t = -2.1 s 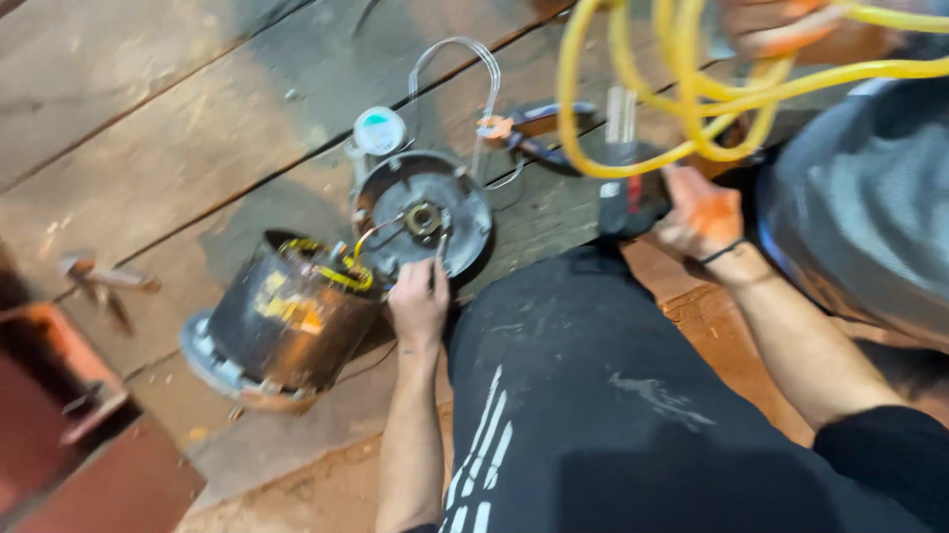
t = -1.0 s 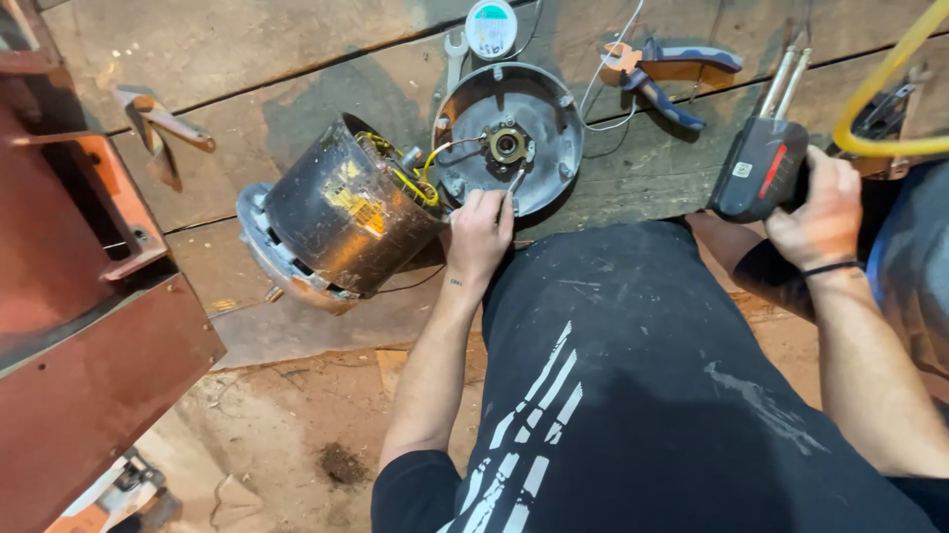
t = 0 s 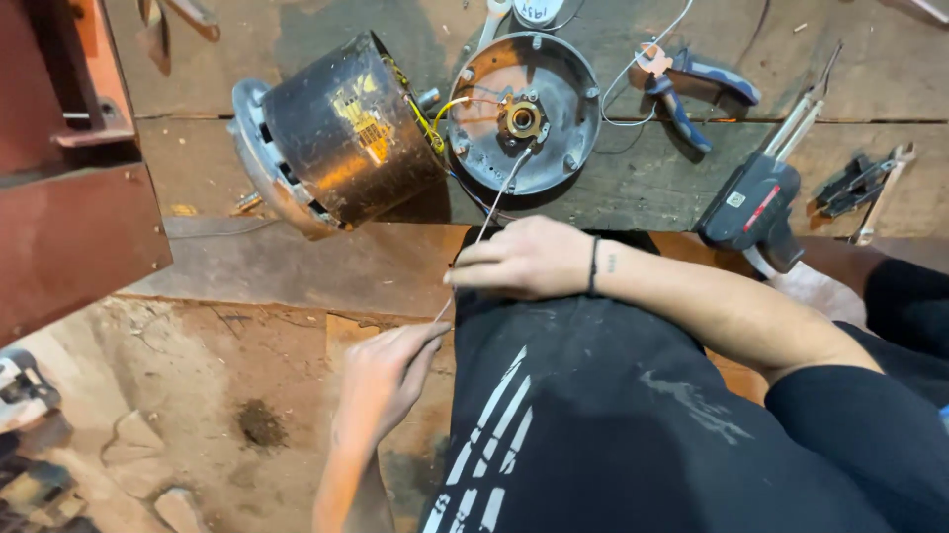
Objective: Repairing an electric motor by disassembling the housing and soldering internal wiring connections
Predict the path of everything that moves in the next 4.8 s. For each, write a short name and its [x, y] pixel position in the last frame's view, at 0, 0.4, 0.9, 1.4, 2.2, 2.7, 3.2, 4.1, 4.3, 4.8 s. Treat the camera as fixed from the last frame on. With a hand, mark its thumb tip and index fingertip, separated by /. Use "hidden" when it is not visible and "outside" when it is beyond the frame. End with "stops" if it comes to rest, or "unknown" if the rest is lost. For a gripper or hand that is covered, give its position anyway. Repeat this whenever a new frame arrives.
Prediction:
left hand: [437, 343]/[448, 329] [411, 321]/[413, 300] [437, 268]/[439, 277] [428, 227]/[440, 218] [506, 230]/[497, 212] [544, 193]/[526, 183] [504, 183]/[496, 166] [479, 244]/[479, 231] [441, 256]/[421, 239] [239, 204]/[223, 185]
right hand: [480, 280]/[455, 274] [454, 303]/[446, 296] [469, 249]/[461, 236] [470, 218]/[468, 215] [526, 168]/[520, 155] [553, 118]/[551, 113] [536, 160]/[537, 153] [643, 172]/[627, 148] [609, 226]/[592, 202] [563, 204]/[557, 189]

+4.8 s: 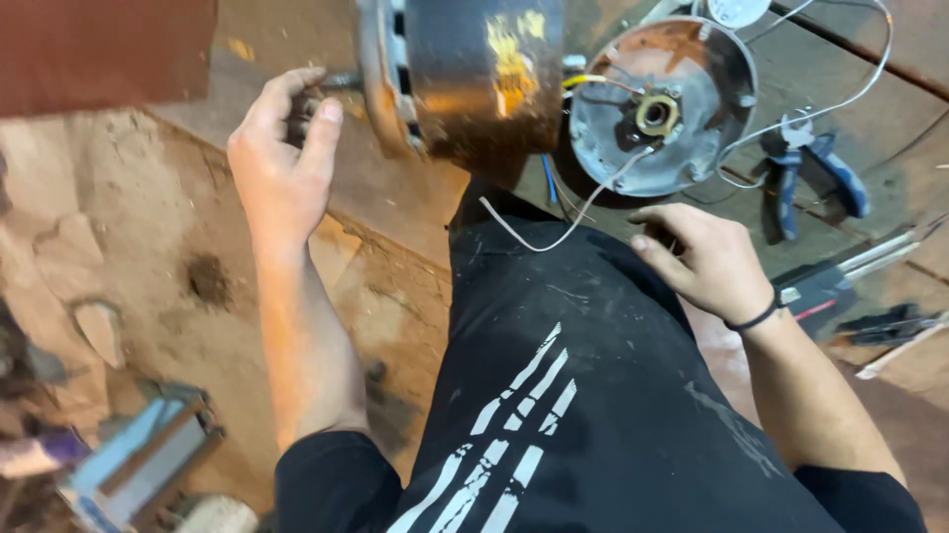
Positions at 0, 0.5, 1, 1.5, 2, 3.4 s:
black cylindrical motor body: [467, 77] [453, 62] [481, 86] [464, 83] [498, 85] [559, 14]
left hand: [335, 106]/[323, 76] outside outside outside outside outside
right hand: [637, 240]/[635, 220] [541, 152]/[579, 122] [497, 162]/[481, 116] [477, 166]/[489, 126] [490, 169]/[512, 122] [642, 281]/[631, 264]

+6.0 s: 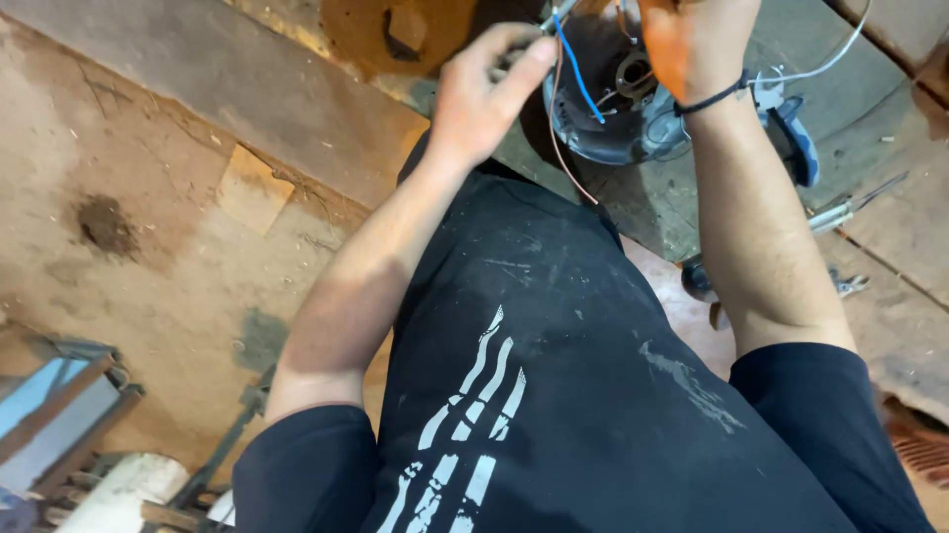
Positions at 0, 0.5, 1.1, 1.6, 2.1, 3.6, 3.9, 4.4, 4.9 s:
round grey motor end cover: [620, 92] [620, 92] [620, 92] [620, 92] [620, 92] [620, 92] [620, 92] [621, 58] [618, 74]
left hand: [545, 51]/[548, 43] [522, 16]/[516, 31] [522, 18]/outside [536, 9]/outside outside/[544, 2] [513, 105]/[530, 90] [494, 112]/[513, 89] [529, 62]/outside [522, 22]/[556, 9]

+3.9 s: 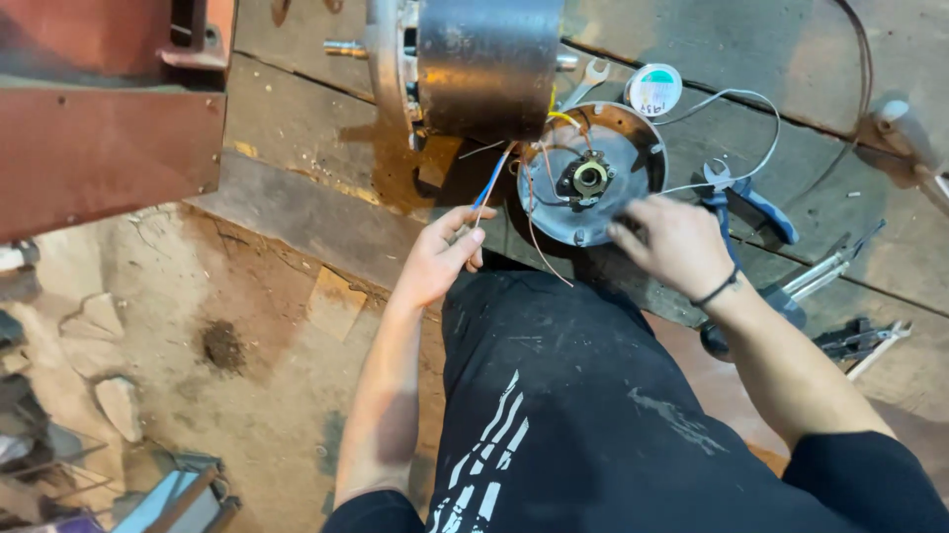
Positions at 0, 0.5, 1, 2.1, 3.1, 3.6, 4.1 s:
black cylindrical motor body: [472, 67] [472, 67] [472, 67] [472, 67] [472, 67] [472, 67] outside
round grey motor end cover: [590, 175] [585, 173] [581, 187] [631, 45] [599, 32] [610, 24] [613, 29]
left hand: [479, 233]/[492, 215] [500, 197]/[496, 153] [488, 174]/[513, 160] [484, 187]/[505, 173] [454, 204]/[464, 225] outside outside
right hand: [614, 231]/[626, 222] [605, 224]/[616, 234] [610, 232]/[642, 236] [685, 21]/outside [638, 2]/outside outside [703, 19]/outside

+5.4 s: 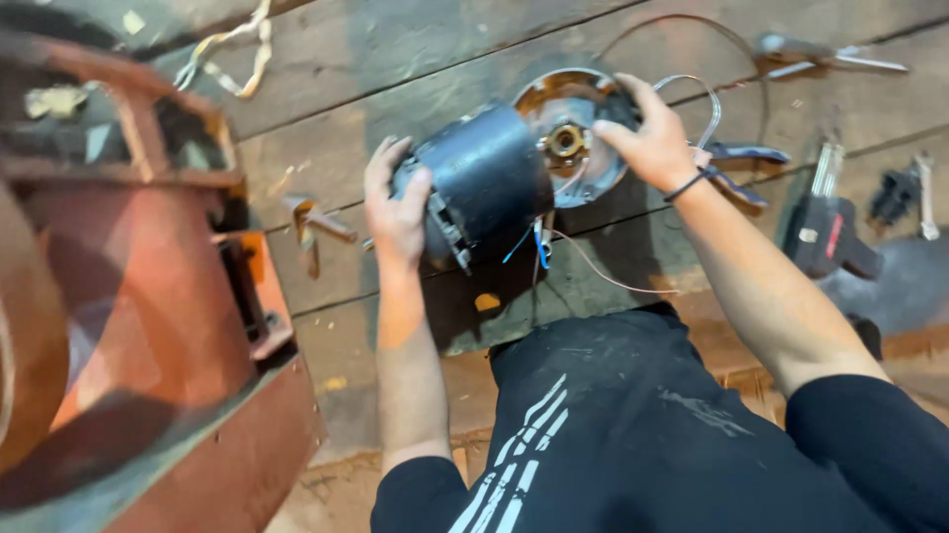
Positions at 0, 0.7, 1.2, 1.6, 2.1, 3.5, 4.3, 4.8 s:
black cylindrical motor body: [474, 185] [476, 179] [475, 180] [475, 182] [481, 176] [467, 210] [503, 227] [522, 228]
left hand: [424, 175]/[408, 145] [425, 167]/[411, 128] [416, 172]/[411, 139] [413, 171]/[411, 139] [422, 169]/[419, 135] [482, 84]/[464, 109] [477, 147]/[456, 154] [468, 214]/[449, 178]
right hand: [600, 129]/[617, 78] [525, 258]/[529, 265] [524, 236]/[523, 256] [544, 273]/[549, 294] [587, 228]/[576, 226] [512, 262]/[489, 282] [540, 284]/[523, 283] [564, 287]/[549, 275]

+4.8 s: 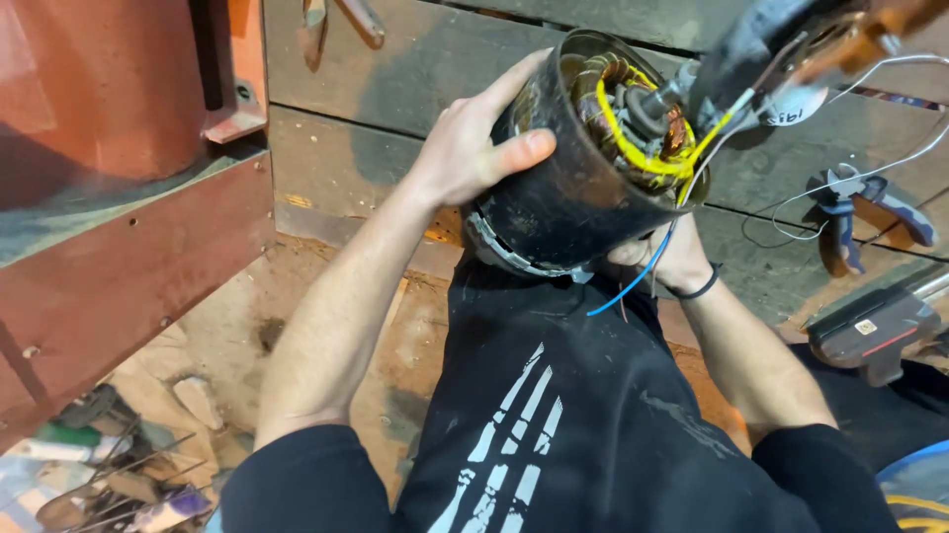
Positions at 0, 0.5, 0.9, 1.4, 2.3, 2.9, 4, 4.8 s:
black cylindrical motor body: [590, 160] [551, 186] [529, 217] [500, 255] [490, 284] [493, 308] [491, 428] [491, 428]
round grey motor end cover: [778, 52] [778, 52] [778, 52] [778, 52] [778, 52] [778, 52] [574, 182] [589, 317]
left hand: [546, 141]/[547, 53] [464, 223]/[492, 103] [423, 266]/[469, 132] [433, 230]/[460, 152] [446, 250]/[442, 192] [428, 250]/[451, 201] [455, 393]/[422, 329] [461, 397]/[497, 404]
right hand: [594, 262]/[585, 234] [577, 273]/[582, 242] [561, 269]/[577, 244] [546, 278]/[576, 222] [546, 291]/[563, 233] [547, 302]/[557, 263] [615, 320]/[627, 243] [560, 446]/[664, 446]

